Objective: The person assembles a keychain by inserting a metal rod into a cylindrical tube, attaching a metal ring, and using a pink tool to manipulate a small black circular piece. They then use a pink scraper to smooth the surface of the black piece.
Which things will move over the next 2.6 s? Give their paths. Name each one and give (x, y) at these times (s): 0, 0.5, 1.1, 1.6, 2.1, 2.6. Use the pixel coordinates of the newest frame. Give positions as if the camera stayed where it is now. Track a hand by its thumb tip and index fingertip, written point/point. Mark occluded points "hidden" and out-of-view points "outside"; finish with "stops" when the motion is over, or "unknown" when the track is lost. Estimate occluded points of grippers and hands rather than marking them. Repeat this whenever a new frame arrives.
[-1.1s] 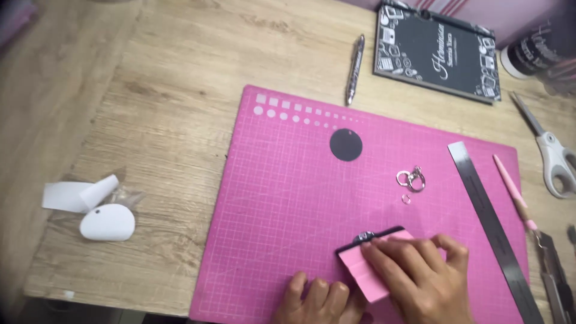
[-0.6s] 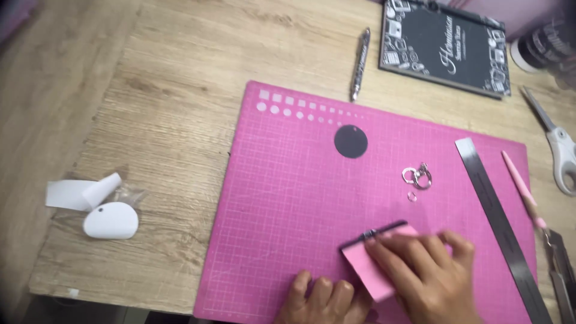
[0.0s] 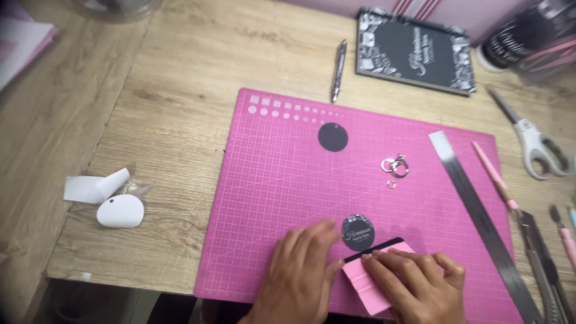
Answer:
pink scraper with black edge: (383, 274) (462, 236) stops
black printed round tag with white back: (357, 232) (360, 232) (363, 239) (367, 229) (378, 218) (353, 230)
left hand: (339, 260)/(337, 231) (367, 253)/(372, 226) (377, 273)/(386, 229) (378, 244)/(392, 227) (316, 171)/(330, 160) (341, 146)/(330, 120)
right hand: (377, 301)/(367, 257) (453, 241)/(471, 200) (379, 277)/(386, 224) (390, 267)/(391, 229) (397, 248)/(404, 232) (359, 268)/(359, 245)

